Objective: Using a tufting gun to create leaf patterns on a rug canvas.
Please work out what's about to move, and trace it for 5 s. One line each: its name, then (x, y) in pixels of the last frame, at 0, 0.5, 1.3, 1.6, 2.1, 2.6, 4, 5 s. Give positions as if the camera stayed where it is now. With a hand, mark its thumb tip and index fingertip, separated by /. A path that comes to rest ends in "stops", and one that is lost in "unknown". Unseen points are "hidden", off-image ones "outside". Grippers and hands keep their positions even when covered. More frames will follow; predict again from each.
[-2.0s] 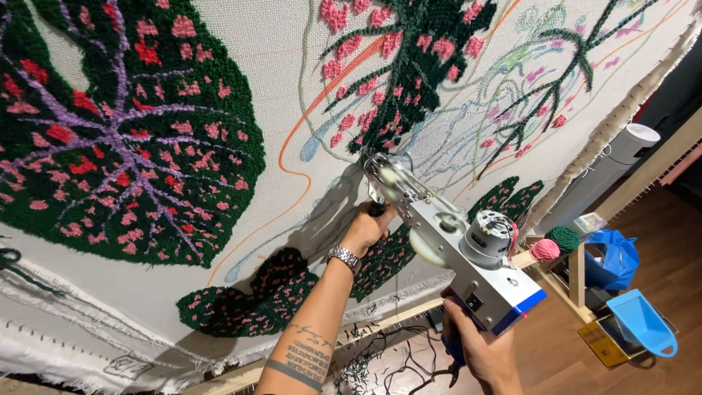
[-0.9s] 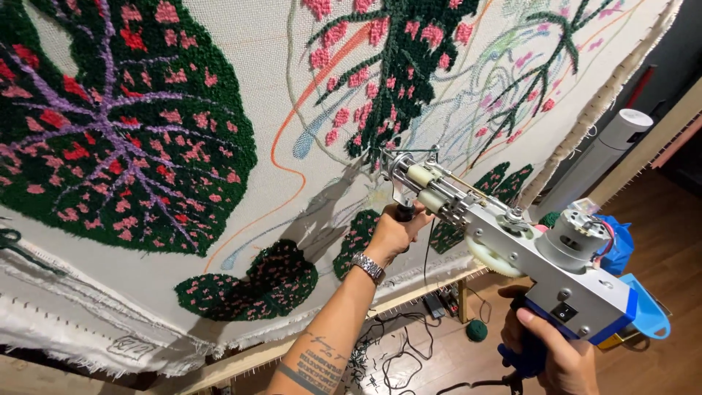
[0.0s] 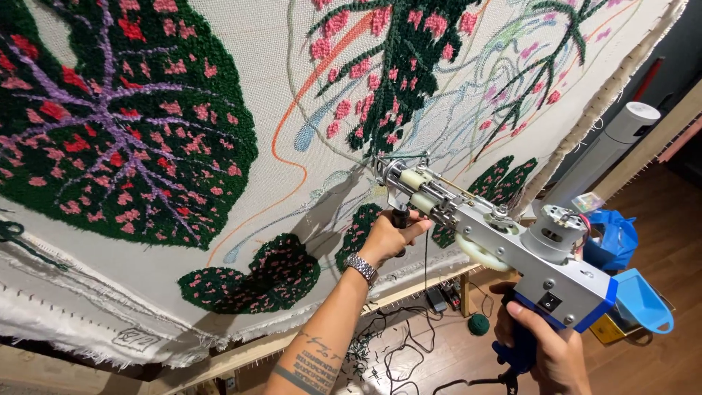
silver and blue tufting gun: (516, 258) (494, 239) (463, 222) (476, 223) (529, 247) (541, 258) (565, 267) (561, 269)
left hand: (428, 225)/(423, 226) (416, 209)/(409, 211) (394, 187)/(390, 191) (402, 186)/(396, 181) (429, 205)/(427, 208) (436, 217)/(437, 215) (373, 173)/(369, 172) (378, 179)/(369, 165)
right hand: (516, 306)/(514, 300) (487, 286)/(488, 285) (451, 264)/(451, 259) (463, 268)/(464, 262) (524, 296)/(505, 279) (537, 311)/(513, 290) (565, 323)/(538, 303) (558, 327)/(533, 307)

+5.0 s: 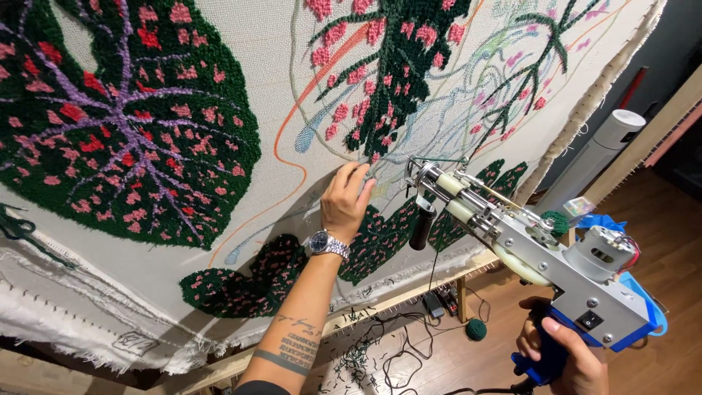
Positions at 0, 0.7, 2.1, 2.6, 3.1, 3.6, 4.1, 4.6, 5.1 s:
silver and blue tufting gun: (551, 267) (520, 268) (510, 246) (506, 239) (468, 230) (442, 226) (439, 224) (467, 226) (532, 249)
left hand: (372, 180)/(364, 167) (427, 244)/(422, 230) (419, 233)/(415, 238) (416, 234)/(414, 232) (404, 203)/(399, 201) (381, 191)/(380, 197) (381, 184)/(383, 189) (398, 191)/(394, 189) (434, 212)/(435, 217)
right hand: (548, 323)/(525, 305) (523, 322)/(505, 306) (512, 296)/(502, 289) (507, 286)/(502, 282) (465, 277)/(467, 274) (437, 271)/(436, 263) (430, 270)/(431, 264) (461, 275)/(464, 265) (534, 307)/(513, 287)

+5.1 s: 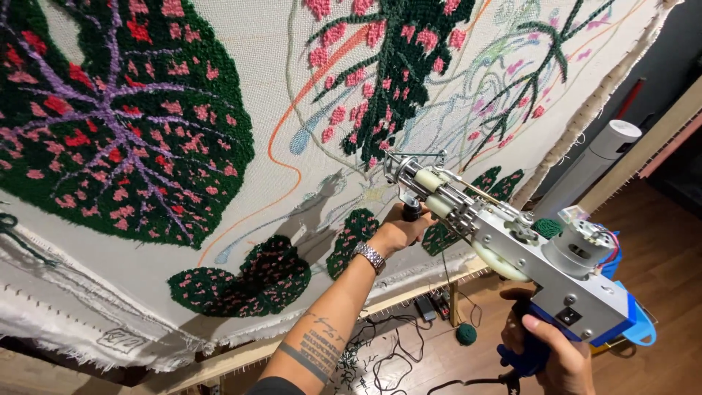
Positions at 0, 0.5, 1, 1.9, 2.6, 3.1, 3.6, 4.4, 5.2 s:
silver and blue tufting gun: (529, 259) (460, 264) (357, 275) (380, 278) (262, 254) (287, 269) (292, 287) (297, 294) (307, 300)
dark green yarn strand: (446, 274) (446, 274) hidden hidden (500, 322) (533, 202) (445, 275) (315, 341) (315, 341)
left hand: (431, 218)/(432, 222) (382, 258)/(382, 260) (303, 284)/(304, 290) (311, 287)/(315, 306) (210, 280)/(210, 293) (236, 293)/(240, 302) (231, 311)/(236, 321) (227, 316)/(239, 330) (237, 319)/(245, 338)
right hand: (529, 320)/(509, 297) (515, 328)/(484, 305) (394, 182)/(398, 178) (378, 291)/(371, 275) (517, 316)/(528, 321) (535, 99)/(515, 95) (407, 86)/(404, 102) (347, 156)/(352, 151) (345, 162)/(351, 160)

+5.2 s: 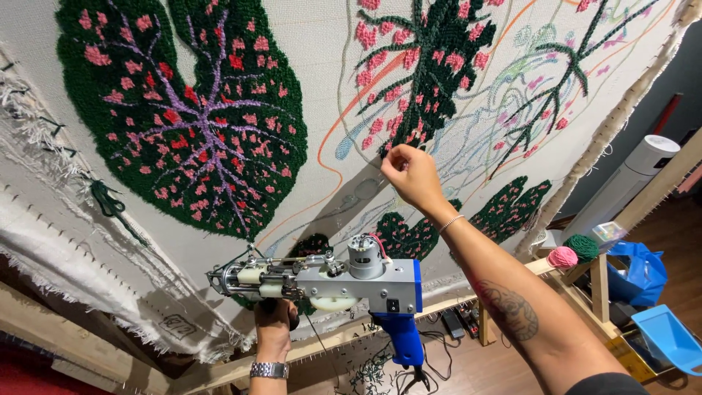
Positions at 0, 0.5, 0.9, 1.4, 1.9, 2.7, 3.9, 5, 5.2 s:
silver and blue tufting gun: (346, 285) (364, 269) (421, 238) (496, 246) (502, 231) (504, 222) (468, 210) (469, 195) (486, 201)
left hand: (287, 296)/(293, 313) (299, 276)/(306, 284) (340, 242)/(341, 243) (398, 224)/(401, 224) (415, 210)/(409, 214) (422, 197)/(415, 190) (405, 187)/(401, 194) (400, 168)/(401, 170) (410, 180)/(413, 179)
right hand: (385, 162)/(390, 161) (415, 224)/(403, 234) (449, 289)/(431, 278) (512, 287)/(504, 288) (518, 283)/(508, 281) (506, 277)/(503, 281) (467, 265)/(464, 253) (461, 247)/(460, 246) (483, 256)/(483, 254)

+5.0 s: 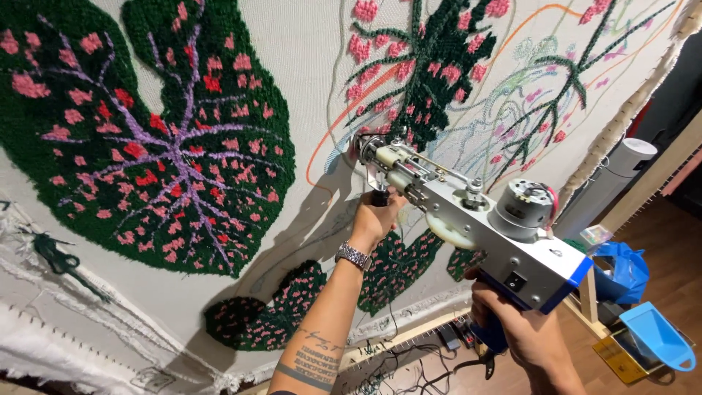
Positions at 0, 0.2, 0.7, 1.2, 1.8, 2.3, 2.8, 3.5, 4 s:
silver and blue tufting gun: (483, 228) (503, 236) (537, 259) (511, 257) (483, 241) (471, 231) (479, 237) (532, 266) (510, 261)
left hand: (400, 196)/(401, 196) (414, 210)/(415, 207) (423, 234)/(432, 235) (421, 238)/(408, 252) (406, 219)/(403, 222) (396, 205)/(398, 201) (397, 206)/(398, 200) (417, 247)/(422, 253) (415, 249)/(416, 253)
right hand: (482, 293)/(478, 289) (509, 304)/(506, 299) (545, 329)/(544, 332) (526, 324)/(530, 333) (491, 308)/(489, 298) (475, 295)/(472, 289) (482, 298)/(480, 294) (543, 336)/(542, 335) (524, 329)/(531, 335)

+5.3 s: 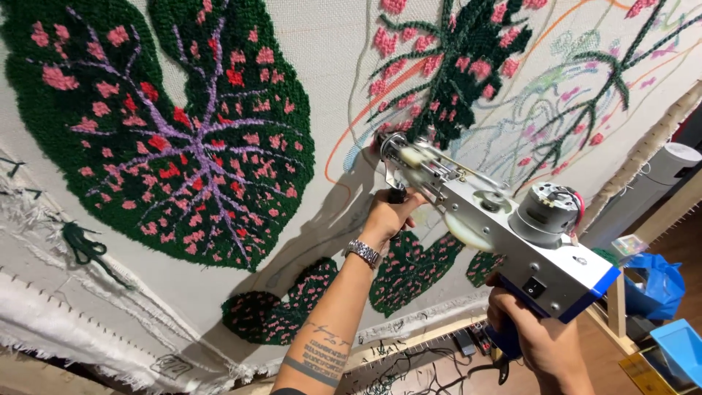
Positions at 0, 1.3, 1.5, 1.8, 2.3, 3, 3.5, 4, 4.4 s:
silver and blue tufting gun: (499, 233) (548, 268) (538, 258) (539, 259) (511, 238) (527, 238) (576, 259) (574, 269) (550, 261)
left hand: (422, 197)/(425, 201) (447, 250)/(443, 251) (441, 242)/(436, 244) (443, 243)/(438, 244) (428, 207)/(426, 204) (434, 203)/(426, 188) (457, 226)/(462, 231) (457, 245)/(452, 247) (453, 246)/(448, 244)
right hand: (505, 297)/(502, 293) (560, 339)/(556, 337) (549, 328)/(543, 321) (550, 330)/(550, 331) (510, 300)/(510, 302) (523, 305)/(511, 286) (585, 338)/(574, 318) (586, 346)/(564, 318) (564, 330)/(560, 330)

